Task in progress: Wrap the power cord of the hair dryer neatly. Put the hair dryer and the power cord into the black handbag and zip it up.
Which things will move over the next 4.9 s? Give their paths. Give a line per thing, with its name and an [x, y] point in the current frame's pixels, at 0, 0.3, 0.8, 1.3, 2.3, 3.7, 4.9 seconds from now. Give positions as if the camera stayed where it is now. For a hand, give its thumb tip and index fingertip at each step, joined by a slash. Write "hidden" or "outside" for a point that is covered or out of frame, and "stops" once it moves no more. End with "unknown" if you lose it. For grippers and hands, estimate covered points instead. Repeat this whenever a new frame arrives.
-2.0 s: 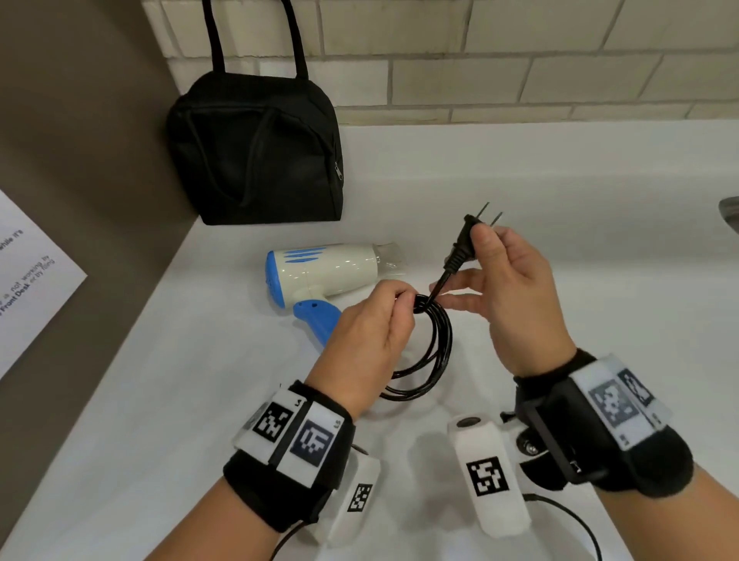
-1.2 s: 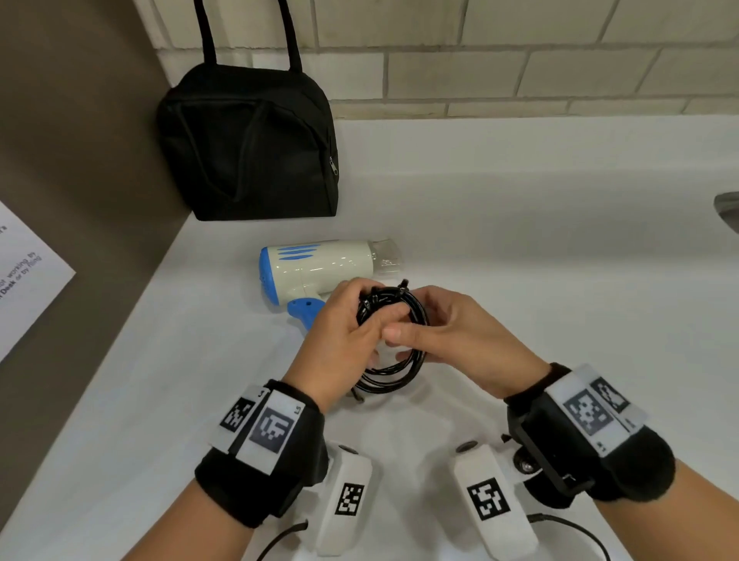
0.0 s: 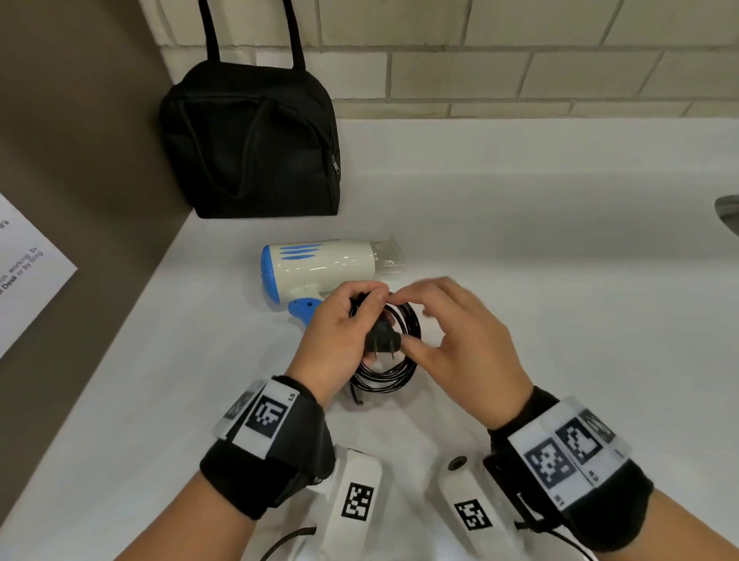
white and blue hair dryer: [319, 270] [319, 270] [319, 270] [319, 270] [324, 283] [318, 270] [470, 251]
black coiled power cord: [387, 345] [378, 352] [385, 338] [393, 334] [409, 346] [378, 334] [481, 333]
left hand: [383, 285]/[392, 286] [377, 279]/[390, 292] [401, 293]/[407, 283] [390, 284]/[407, 293] [421, 306]/[418, 291] [364, 336]/[368, 317] [464, 329]/[446, 302]
right hand: [394, 334]/[384, 295] [385, 333]/[383, 312] [388, 279]/[407, 279] [431, 262]/[433, 267] [437, 259]/[449, 272] [414, 262]/[407, 277] [503, 294]/[488, 304]

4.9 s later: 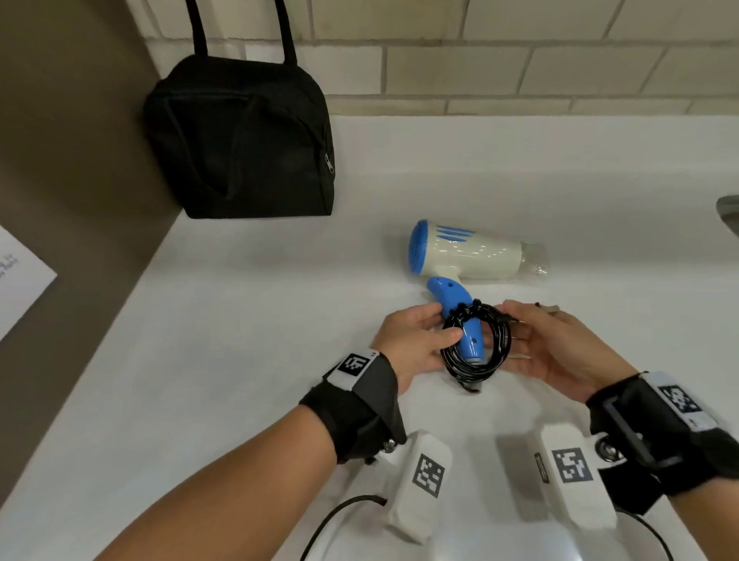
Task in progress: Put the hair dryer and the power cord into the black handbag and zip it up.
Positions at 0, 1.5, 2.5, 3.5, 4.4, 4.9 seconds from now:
white and blue hair dryer: [465, 257] [453, 266] stops
black coiled power cord: [477, 341] [514, 348] stops
black handbag: [242, 138] [282, 225] [289, 282] [317, 281] [329, 283] [305, 267]
left hand: [459, 336]/[442, 307] [259, 199]/[277, 181] [334, 274]/[381, 263] [384, 194]/[375, 204] [206, 305]/[203, 319] [303, 380]/[314, 359]
right hand: [499, 301]/[484, 311] [562, 279]/[535, 257] [451, 264]/[450, 278] [368, 206]/[371, 209] [387, 242]/[395, 256] [579, 315]/[557, 277]

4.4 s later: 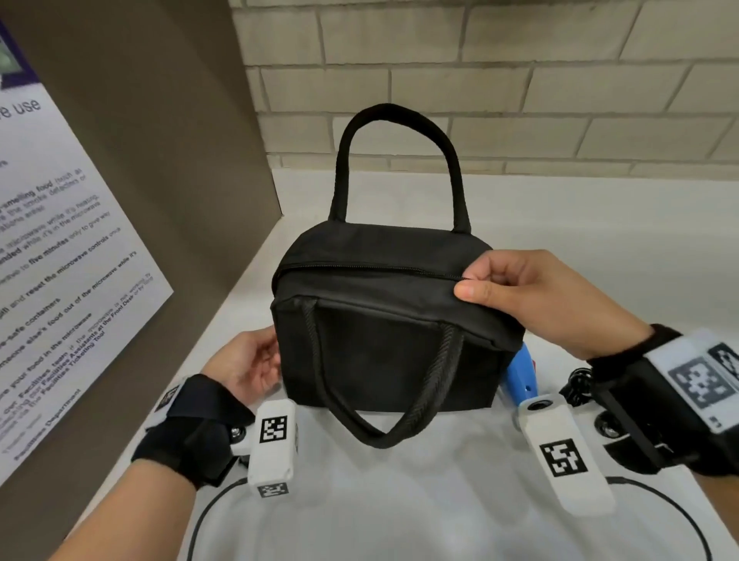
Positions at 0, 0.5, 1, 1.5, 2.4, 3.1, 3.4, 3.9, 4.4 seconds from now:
white and blue hair dryer: [522, 370] [522, 370] [536, 310] [524, 303] [513, 316] [570, 314] [605, 308] [670, 157] [429, 44]
black coiled power cord: [577, 386] [577, 386] [566, 407] [607, 442] [545, 387] [551, 382] [567, 387] [614, 288] [422, 196]
black handbag: [393, 318] [378, 302] [378, 302] [378, 302] [378, 302] [378, 302] [378, 302] [378, 302] [371, 301]
left hand: [280, 329]/[279, 340] [388, 392]/[390, 380] [528, 383]/[532, 385] [545, 370]/[502, 351] [526, 340]/[550, 348] [540, 364]/[538, 354] [563, 370]/[556, 356] [556, 352]/[563, 348] [408, 281]/[387, 260]
right hand: [451, 286]/[458, 299] [639, 373]/[614, 332] [565, 395]/[552, 384] [603, 431]/[597, 420] [515, 364]/[517, 334] [535, 335]/[509, 345] [562, 338]/[531, 332] [637, 247]/[610, 243] [383, 169]/[402, 137]

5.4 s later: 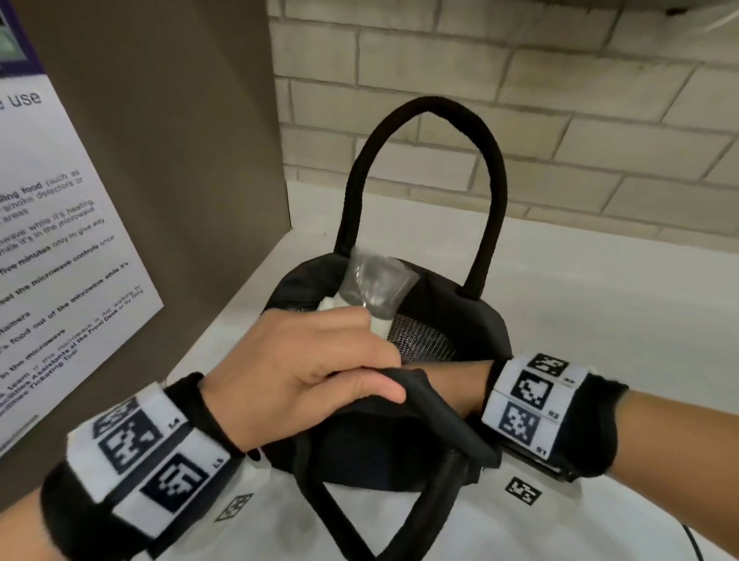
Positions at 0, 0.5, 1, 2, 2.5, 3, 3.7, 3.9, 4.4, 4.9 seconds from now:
white and blue hair dryer: [364, 303] [358, 310] [358, 320] [357, 317] [359, 326] [371, 328] [347, 332] [346, 340] hidden hidden
left hand: [410, 387]/[408, 385] [386, 362]/[385, 358] [334, 310]/[340, 332] [333, 327]/[369, 295] [336, 338]/[369, 302] [354, 342]/[379, 319] [324, 332]/[333, 323] [336, 320]/[337, 307] [310, 287]/[303, 325] [235, 248]/[258, 256]
right hand: [383, 395]/[353, 371] [391, 368]/[371, 373] [500, 464]/[501, 429] [430, 336]/[428, 290] [479, 275]/[472, 278] [453, 264]/[488, 274] [446, 293]/[432, 256] [503, 382]/[516, 337] [538, 387]/[490, 384] [519, 380]/[513, 396]

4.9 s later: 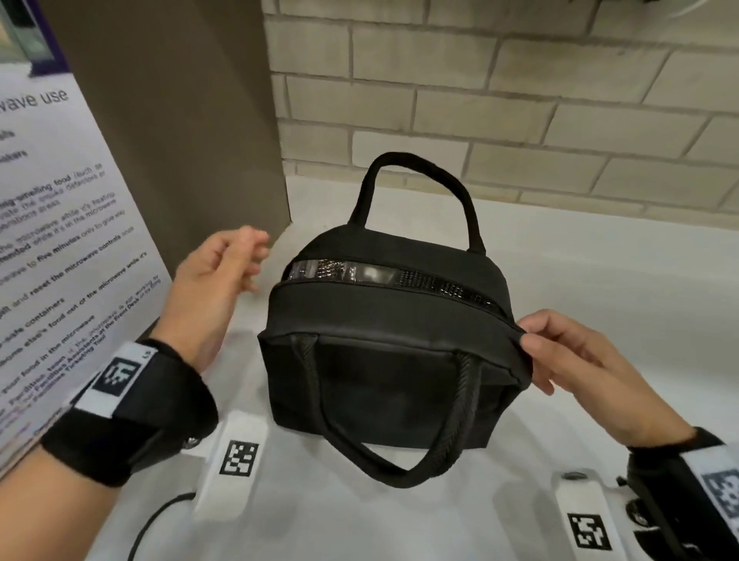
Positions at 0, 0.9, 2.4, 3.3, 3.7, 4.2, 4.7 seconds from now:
black handbag: [393, 341] [387, 344] [381, 347] [394, 330] [390, 323] [393, 331] [384, 328]
left hand: [252, 233]/[274, 240] [285, 260]/[283, 276] [312, 291]/[325, 287] [447, 321]/[457, 302] [429, 285]/[446, 281] [432, 318]/[443, 296] [283, 367]/[322, 300]
right hand: [522, 339]/[517, 355] [414, 354]/[382, 254] [339, 268]/[353, 274] [511, 285]/[511, 294] [549, 308]/[544, 319] [510, 362]/[522, 356] [417, 293]/[427, 292]

